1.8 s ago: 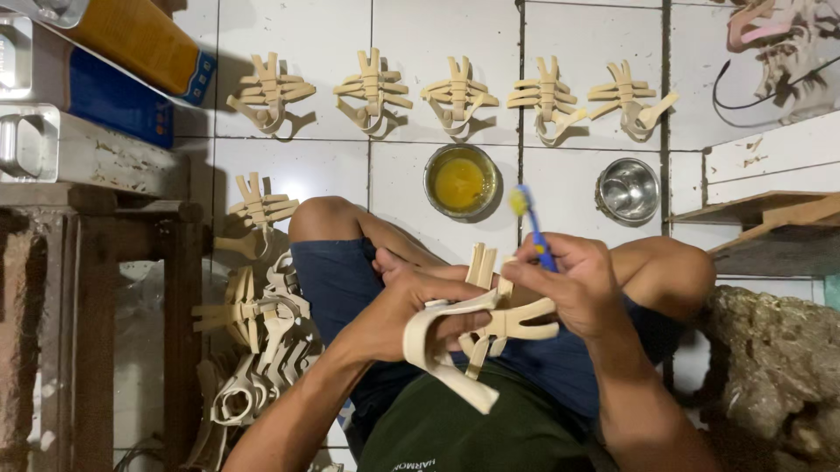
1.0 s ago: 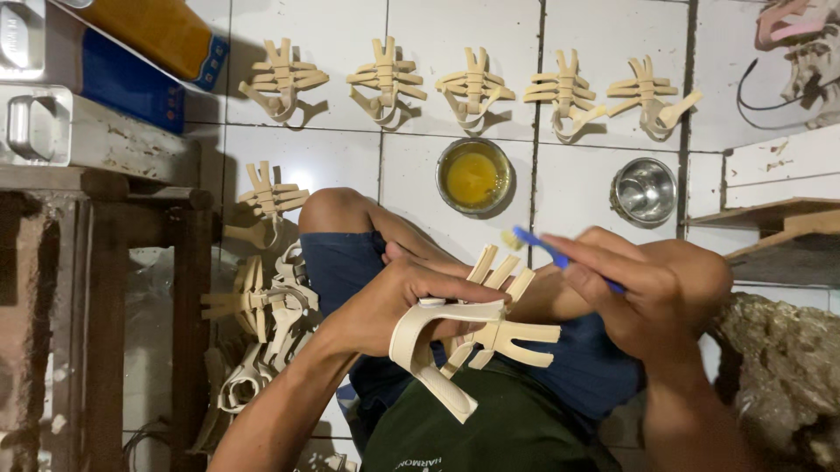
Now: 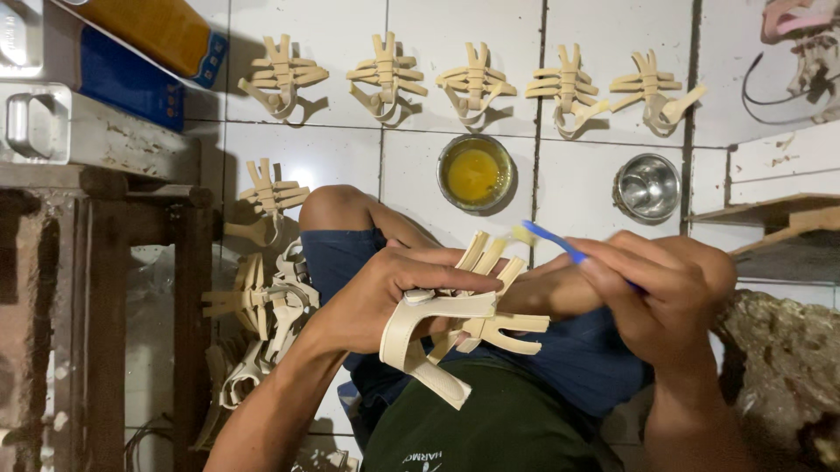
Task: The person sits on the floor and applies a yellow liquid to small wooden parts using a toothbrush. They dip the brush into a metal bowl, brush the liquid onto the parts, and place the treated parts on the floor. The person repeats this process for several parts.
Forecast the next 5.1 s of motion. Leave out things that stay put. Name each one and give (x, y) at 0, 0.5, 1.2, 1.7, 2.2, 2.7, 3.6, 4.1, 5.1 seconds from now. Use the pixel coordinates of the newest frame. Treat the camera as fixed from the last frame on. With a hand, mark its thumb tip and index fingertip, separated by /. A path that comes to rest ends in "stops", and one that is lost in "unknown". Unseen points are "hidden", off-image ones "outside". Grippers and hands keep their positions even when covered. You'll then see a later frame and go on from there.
blue toothbrush: (572, 253) (572, 251) (579, 233) (561, 255) (571, 237) (573, 224) (577, 220) (549, 246) (532, 254)
cream strappy sandal upper: (462, 315) (458, 301) (481, 287) (458, 296) (453, 296) (450, 297) (435, 273) (421, 256) (416, 255)
left hand: (457, 332)/(494, 284) (462, 316)/(484, 266) (434, 262)/(470, 241) (476, 289)/(481, 248) (467, 286)/(479, 245) (464, 284)/(480, 245) (439, 258)/(448, 217) (436, 237)/(449, 225) (427, 239)/(453, 221)
right hand: (592, 257)/(582, 241) (590, 261)/(575, 243) (536, 263)/(544, 252) (569, 264)/(555, 236) (585, 246)/(567, 231) (587, 238)/(577, 220) (590, 237)/(578, 215) (565, 266)/(551, 242) (546, 264)/(537, 244)

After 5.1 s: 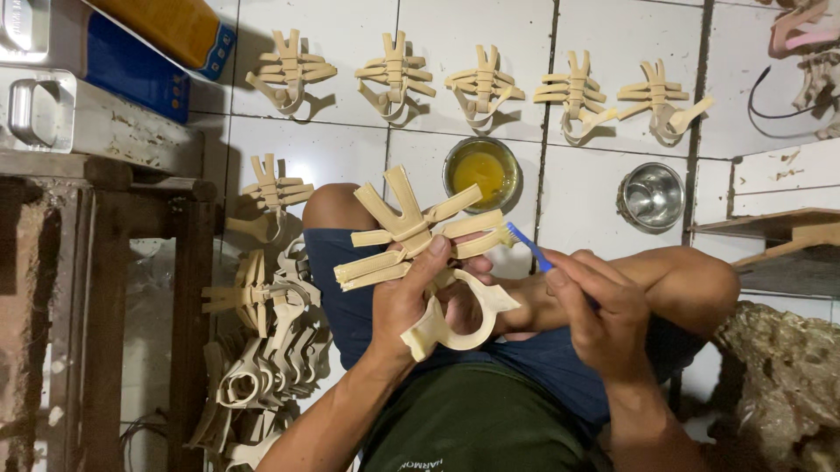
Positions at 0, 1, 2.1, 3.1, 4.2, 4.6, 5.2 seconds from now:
blue toothbrush: (541, 260) (616, 206) (558, 249) (684, 205) (618, 219) (624, 212) (552, 173)
cream strappy sandal upper: (425, 257) (370, 213) (429, 217) (538, 84) outside outside outside
left hand: (438, 241)/(463, 225) (432, 215)/(407, 176) (494, 237)/(472, 181) (522, 94)/(541, 92) (660, 0)/(660, 12) (636, 47)/(628, 54) (240, 251)/(241, 238)
right hand: (555, 271)/(546, 250) (630, 226)/(621, 223) (574, 262)/(563, 241) (676, 226)/(674, 215) (620, 235)/(618, 223) (626, 227)/(627, 213) (559, 190)/(548, 188)

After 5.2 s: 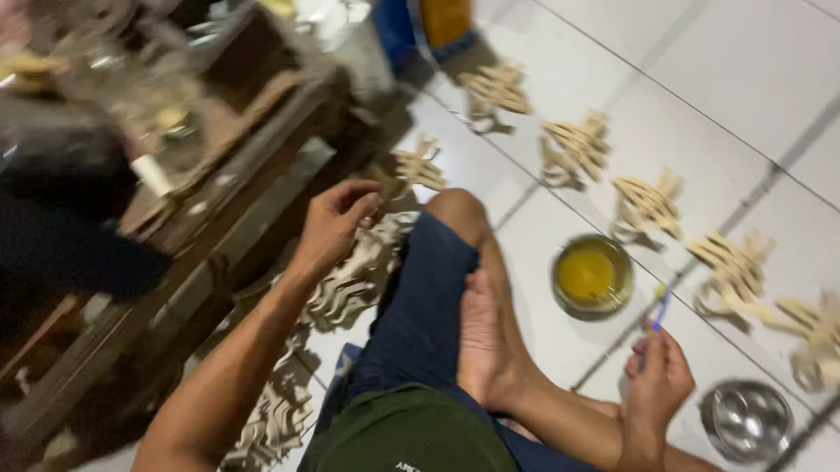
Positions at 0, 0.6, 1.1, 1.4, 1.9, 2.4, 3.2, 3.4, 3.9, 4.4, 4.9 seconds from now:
blue toothbrush: (659, 317) (655, 326) (554, 329) (517, 308) (526, 335) (536, 398) (586, 343) (623, 350) (632, 383) (679, 395) (639, 380)
cream strappy sandal upper: (328, 299) (289, 295) (305, 306) (442, 309) (498, 330) (501, 357) (528, 340) (524, 366) (544, 328) (552, 347) (539, 373)
left hand: (371, 191)/(377, 183) (288, 284)/(286, 272) (340, 298)/(325, 274) (427, 313)/(414, 276) (495, 302)/(505, 293) (502, 269)/(512, 266) (515, 323)/(524, 307) (519, 336)/(527, 302) (524, 323)/(538, 291) (526, 344)/(542, 297) (518, 362)/(540, 341)
right hand: (656, 337)/(645, 327) (652, 339)/(644, 333) (541, 332)/(532, 317) (483, 329)/(479, 309) (523, 336)/(529, 305) (515, 375)/(527, 365) (542, 347)/(588, 313) (581, 348)/(600, 315) (602, 350)/(624, 333) (608, 368)/(612, 359) (577, 369)/(571, 356)

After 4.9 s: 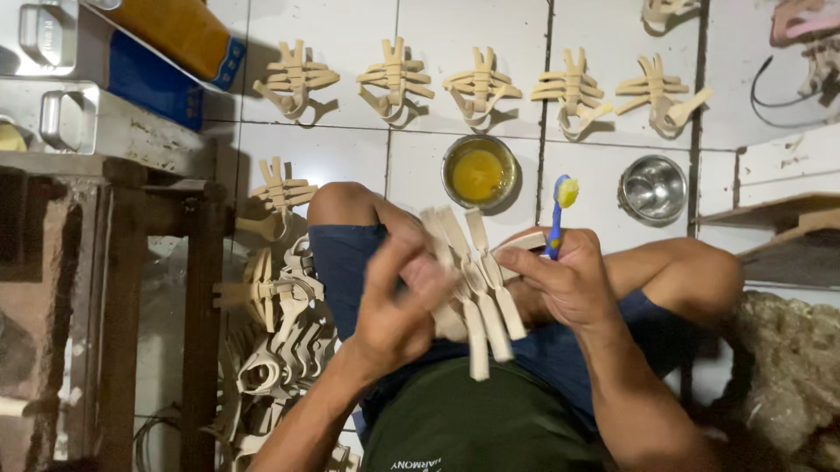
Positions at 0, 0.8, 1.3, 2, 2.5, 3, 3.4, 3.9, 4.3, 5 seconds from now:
blue toothbrush: (556, 228) (536, 219) (549, 243) (543, 226) (540, 226) (567, 199) (571, 186) (549, 205) (488, 174) (560, 210)
cream strappy sandal upper: (472, 286) (480, 300) (478, 268) (481, 272) (482, 273) (500, 257) (451, 240) (463, 240) (405, 226) (469, 277)
left hand: (453, 291)/(450, 263) (478, 292)/(482, 293) (468, 270)/(471, 260) (460, 265)/(467, 260) (484, 277)/(484, 263) (445, 291)/(444, 269) (417, 243)/(418, 225) (438, 247)/(422, 219) (376, 215)/(373, 194) (462, 214)/(474, 203)
right hand: (511, 256)/(501, 249) (511, 242)/(510, 230) (512, 259)/(510, 254) (510, 248)/(506, 246) (507, 245)/(505, 246) (530, 226)/(527, 230) (543, 204)/(521, 195) (505, 230)/(503, 229) (493, 178)/(493, 176) (556, 224)/(549, 207)

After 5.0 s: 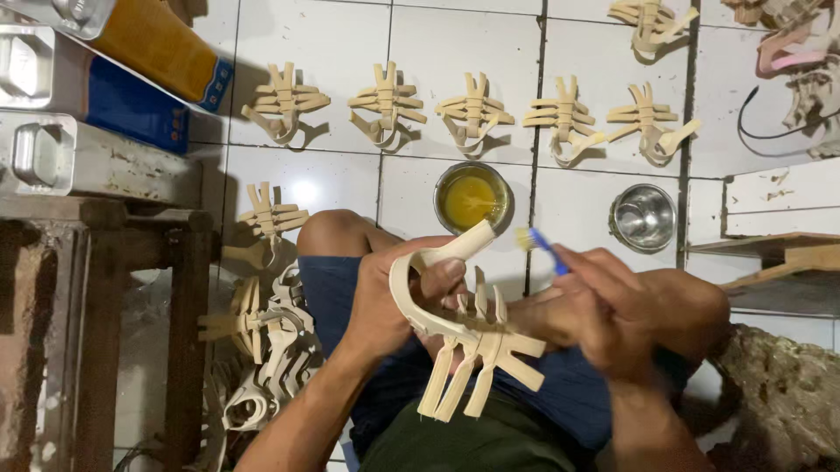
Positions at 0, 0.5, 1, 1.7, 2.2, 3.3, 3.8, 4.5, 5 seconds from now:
blue toothbrush: (554, 258) (536, 255) (517, 274) (655, 242) (521, 281) (550, 275) (546, 309) (548, 307) (586, 279)
cream strappy sandal upper: (462, 328) (452, 341) (459, 338) (450, 313) (474, 345) (457, 376) (449, 356) (450, 339) (477, 321)
left hand: (455, 264)/(467, 249) (448, 270)/(463, 255) (455, 276)/(465, 256) (440, 296)/(442, 271) (473, 365)/(489, 331) (452, 394)/(482, 362) (449, 377)/(478, 338) (451, 380)/(475, 318) (409, 301)/(434, 267)
right hand: (550, 271)/(543, 256) (550, 276)/(541, 252) (534, 293)/(522, 273) (647, 244)/(635, 229) (503, 306)/(500, 289) (560, 288)/(547, 265) (555, 311)/(542, 287) (570, 310)/(554, 288) (543, 292)/(543, 283)

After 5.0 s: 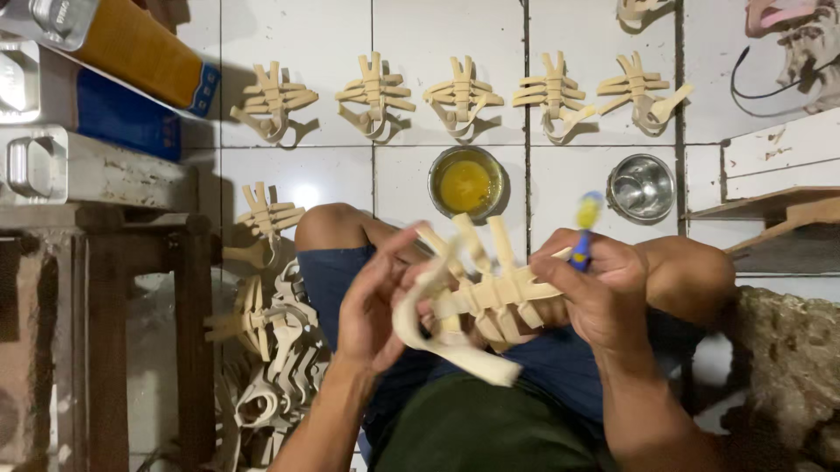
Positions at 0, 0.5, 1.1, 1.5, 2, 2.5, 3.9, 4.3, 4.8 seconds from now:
blue toothbrush: (581, 246) (547, 265) (556, 261) (533, 252) (531, 255) (556, 230) (533, 231) (477, 188) (566, 230)
cream strappy sandal upper: (475, 296) (446, 315) (438, 309) (443, 312) (432, 285) (427, 278) (405, 261) (352, 257) (389, 223)
left hand: (404, 280)/(429, 246) (467, 308)/(471, 269) (456, 297)/(470, 255) (451, 300)/(469, 263) (426, 264)/(447, 249) (431, 264)/(448, 238) (406, 245)/(432, 220) (387, 265)/(388, 243) (448, 224)/(429, 216)
right hand: (540, 264)/(540, 255) (552, 272)/(535, 245) (565, 262)/(549, 242) (546, 262)/(534, 236) (546, 268)/(534, 245) (565, 251)/(554, 226) (542, 247)/(536, 223) (477, 189)/(477, 187) (583, 241)/(574, 225)

